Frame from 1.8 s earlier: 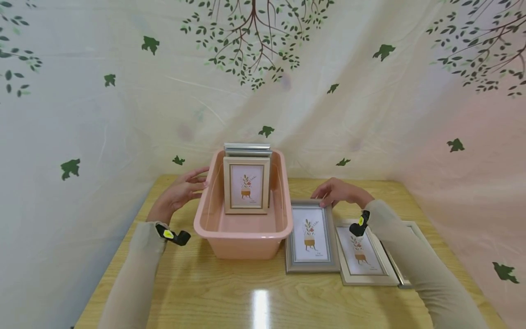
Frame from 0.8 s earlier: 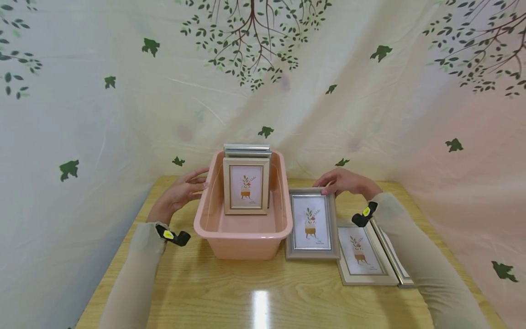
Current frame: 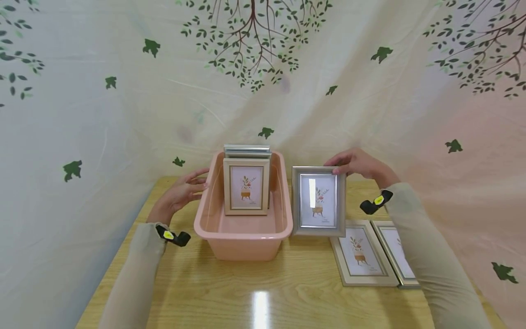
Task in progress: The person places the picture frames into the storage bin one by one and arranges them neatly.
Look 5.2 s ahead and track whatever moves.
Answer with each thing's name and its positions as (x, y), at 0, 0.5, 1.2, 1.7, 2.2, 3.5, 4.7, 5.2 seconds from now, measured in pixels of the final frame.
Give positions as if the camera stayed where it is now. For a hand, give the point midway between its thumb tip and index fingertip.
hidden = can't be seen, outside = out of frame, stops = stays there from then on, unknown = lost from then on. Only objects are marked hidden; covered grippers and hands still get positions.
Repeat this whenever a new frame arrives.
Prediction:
silver picture frame: (318, 202) (322, 187) (324, 153) (305, 144) (279, 150) (259, 168) (255, 191) (255, 196)
right hand: (328, 169) (334, 152) (343, 115) (326, 105) (299, 111) (277, 136) (269, 167) (269, 174)

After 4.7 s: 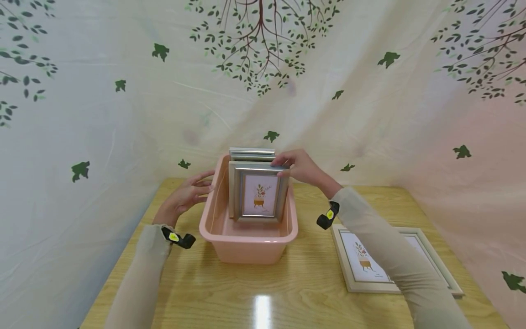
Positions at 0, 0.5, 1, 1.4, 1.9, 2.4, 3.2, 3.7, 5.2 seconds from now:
silver picture frame: (261, 194) (260, 199) (259, 199) (257, 200) (255, 200) (252, 197) (252, 199) stops

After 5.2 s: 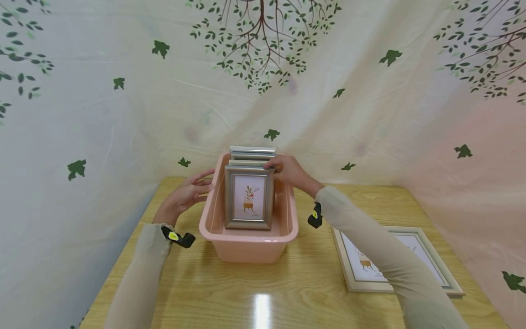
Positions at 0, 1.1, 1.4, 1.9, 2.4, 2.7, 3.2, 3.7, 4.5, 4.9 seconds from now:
right hand: (269, 172) (273, 171) (281, 169) (301, 172) (325, 189) (337, 201) (357, 217) (364, 226) stops

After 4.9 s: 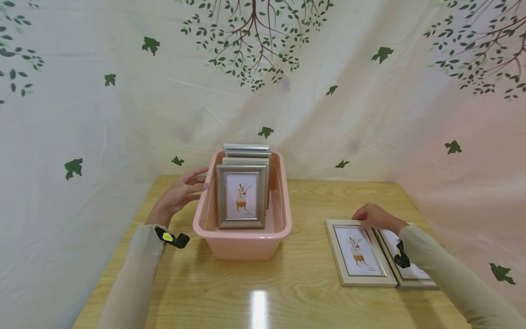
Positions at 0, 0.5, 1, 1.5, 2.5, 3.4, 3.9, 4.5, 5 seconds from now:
cream wooden picture frame: (358, 251) (358, 251) (357, 247) (353, 239) (351, 232) (347, 222) (340, 207) (332, 183) (325, 165)
right hand: (356, 226) (355, 226) (355, 220) (355, 211) (356, 203) (353, 191) (349, 176) (347, 149) (345, 130)

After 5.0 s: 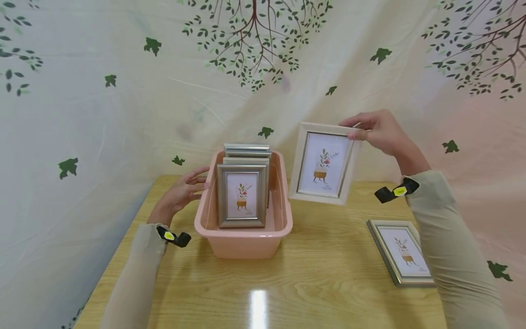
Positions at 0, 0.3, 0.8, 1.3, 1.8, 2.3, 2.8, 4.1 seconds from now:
cream wooden picture frame: (324, 164) (316, 153) (294, 153) (276, 163) (267, 166) (262, 175) (259, 181) (256, 198)
right hand: (344, 129) (341, 121) (321, 122) (299, 130) (289, 133) (282, 142) (276, 152) (269, 173)

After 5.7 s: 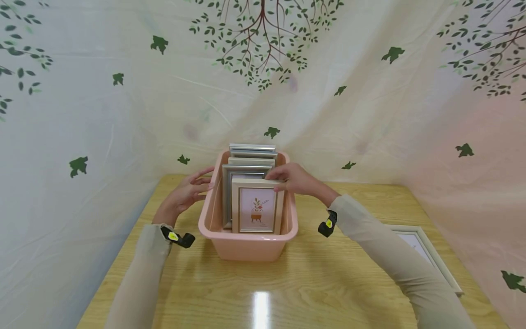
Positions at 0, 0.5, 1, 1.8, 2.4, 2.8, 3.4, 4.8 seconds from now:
cream wooden picture frame: (257, 208) (256, 209) (256, 208) (257, 209) (255, 205) (255, 198) stops

